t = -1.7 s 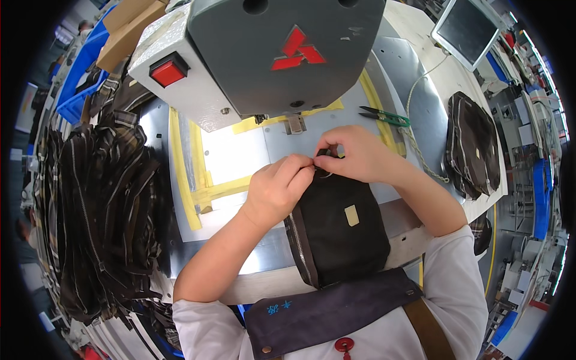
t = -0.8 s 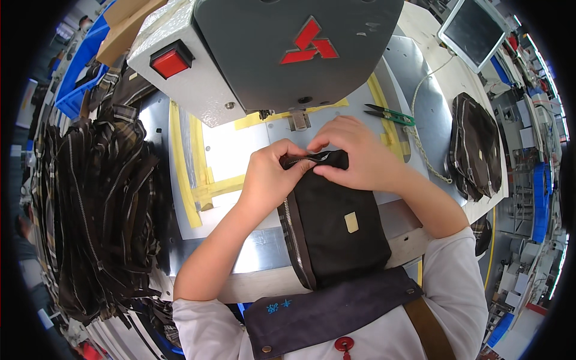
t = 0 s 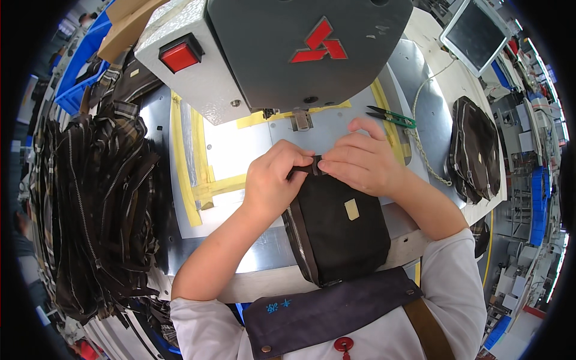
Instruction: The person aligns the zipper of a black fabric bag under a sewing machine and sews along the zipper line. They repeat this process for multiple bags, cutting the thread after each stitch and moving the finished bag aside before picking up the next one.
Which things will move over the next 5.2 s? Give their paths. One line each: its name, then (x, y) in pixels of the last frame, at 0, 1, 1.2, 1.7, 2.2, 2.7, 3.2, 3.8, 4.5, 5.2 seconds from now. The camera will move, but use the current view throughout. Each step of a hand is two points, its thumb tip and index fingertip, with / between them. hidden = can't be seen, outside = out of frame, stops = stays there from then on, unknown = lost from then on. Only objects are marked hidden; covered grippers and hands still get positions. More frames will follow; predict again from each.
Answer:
black zippered fabric bag: (337, 223) (332, 222) (332, 222) (332, 221) (329, 208) (328, 195) (328, 199) (328, 202) (334, 197) (334, 197)
left hand: (302, 164)/(302, 160) (311, 163)/(303, 160) (311, 163)/(301, 161) (311, 159)/(305, 159) (290, 133)/(285, 134) (286, 125)/(288, 119) (288, 135)/(298, 125) (284, 139)/(299, 126) (305, 146)/(307, 126) (303, 147)/(306, 125)
right hand: (331, 168)/(327, 164) (317, 157)/(319, 149) (315, 152)/(319, 147) (317, 150)/(318, 148) (309, 130)/(314, 127) (308, 116)/(311, 114) (307, 117)/(310, 113) (308, 119)/(312, 119) (308, 114)/(316, 106) (321, 128)/(318, 120)

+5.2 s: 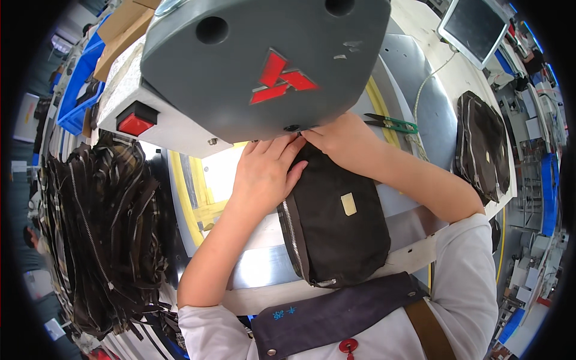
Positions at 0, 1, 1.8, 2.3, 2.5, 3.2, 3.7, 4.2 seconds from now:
right hand: (318, 141)/(314, 134) (320, 151)/(314, 139) (320, 149)/(318, 140) (320, 144)/(319, 137) (321, 138)/(317, 128) (326, 146)/(314, 133) stops

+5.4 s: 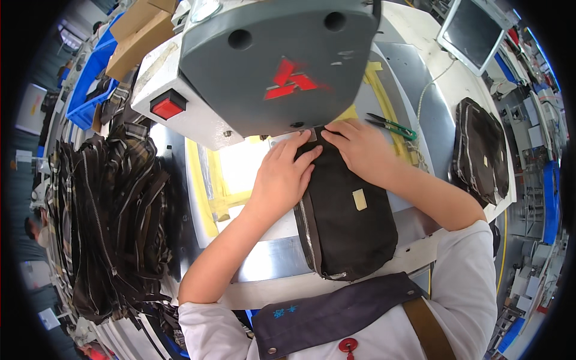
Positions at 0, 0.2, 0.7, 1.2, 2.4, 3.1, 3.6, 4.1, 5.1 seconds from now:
black zippered fabric bag: (346, 208) (346, 239) (341, 242) (335, 243) (345, 248) (477, 147) (480, 158) stops
green thread snips: (393, 127) (393, 127) (390, 119) (325, 166) (360, 155) (360, 155) (352, 160) (409, 138) (429, 140)
left hand: (309, 166)/(316, 148) (311, 187)/(307, 168) (315, 202)/(315, 189) (312, 205)/(315, 198) (307, 199)/(308, 196) (317, 192)/(319, 177) (210, 198)/(213, 191) (62, 240)/(55, 231) unknown
right hand: (341, 147)/(326, 135) (345, 192)/(332, 185) (389, 130)/(388, 118) (332, 171)/(339, 160) (342, 212)/(338, 209) (500, 143)/(498, 134) (374, 156)/(361, 145) (413, 141)/(409, 129) (427, 144)/(426, 132)

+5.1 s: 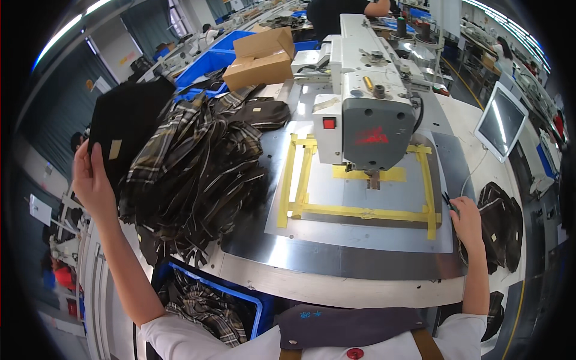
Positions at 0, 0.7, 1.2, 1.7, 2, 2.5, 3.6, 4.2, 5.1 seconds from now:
black zippered fabric bag: (128, 126) (382, 236) (383, 255) (378, 245) (352, 252) (347, 251) stops
left hand: (95, 147)/(94, 139) (340, 214)/(336, 192) (367, 211)/(364, 207) (365, 203)/(359, 197) (363, 205)/(360, 197) (355, 204)/(355, 197) (358, 214)/(364, 202) (359, 210)/(359, 207) (356, 209)/(356, 203)
right hand: (451, 212)/(452, 202) (397, 200)/(390, 198) (382, 213)/(385, 219) (391, 194)/(386, 194) (375, 197)/(373, 194) (371, 203)/(373, 201) (366, 216)/(366, 211) (367, 207)/(369, 205) (369, 209)/(368, 202)

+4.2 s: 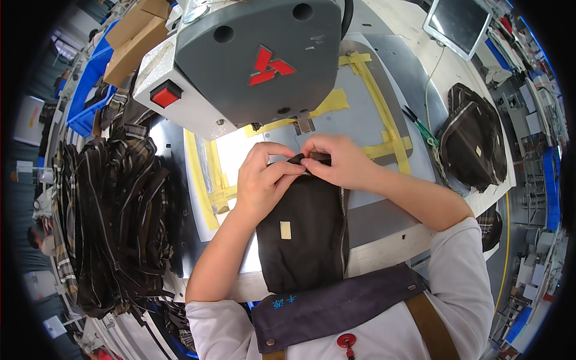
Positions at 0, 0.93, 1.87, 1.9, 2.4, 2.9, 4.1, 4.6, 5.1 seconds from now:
left hand: (297, 171)/(295, 169) (293, 168)/(290, 161) (298, 170)/(295, 163) (298, 170)/(295, 163) (293, 166)/(287, 160) (299, 170)/(295, 162) (297, 168)/(293, 163) (294, 165)/(292, 158) (292, 162)/(289, 159)

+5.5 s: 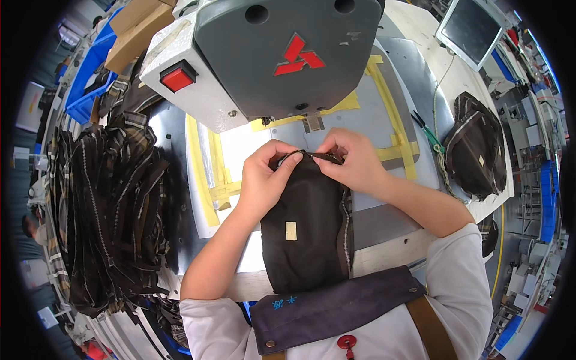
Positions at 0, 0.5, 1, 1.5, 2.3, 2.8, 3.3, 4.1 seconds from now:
black zippered fabric bag: (308, 226) (310, 227) (310, 226) (312, 221) (324, 201) stops
left hand: (297, 156)/(294, 154) (302, 161)/(297, 157) (298, 157)/(296, 153) (300, 149)/(295, 147) (301, 128)/(294, 125) (299, 125)/(297, 114) (298, 121)/(290, 111) (303, 154)/(304, 131)
right hand: (318, 161)/(323, 156) (311, 159)/(315, 155) (316, 163)/(323, 157) (321, 151)/(324, 146) (325, 123)/(325, 118) (325, 128)/(318, 126) (325, 133)/(311, 128) (325, 123)/(326, 118)

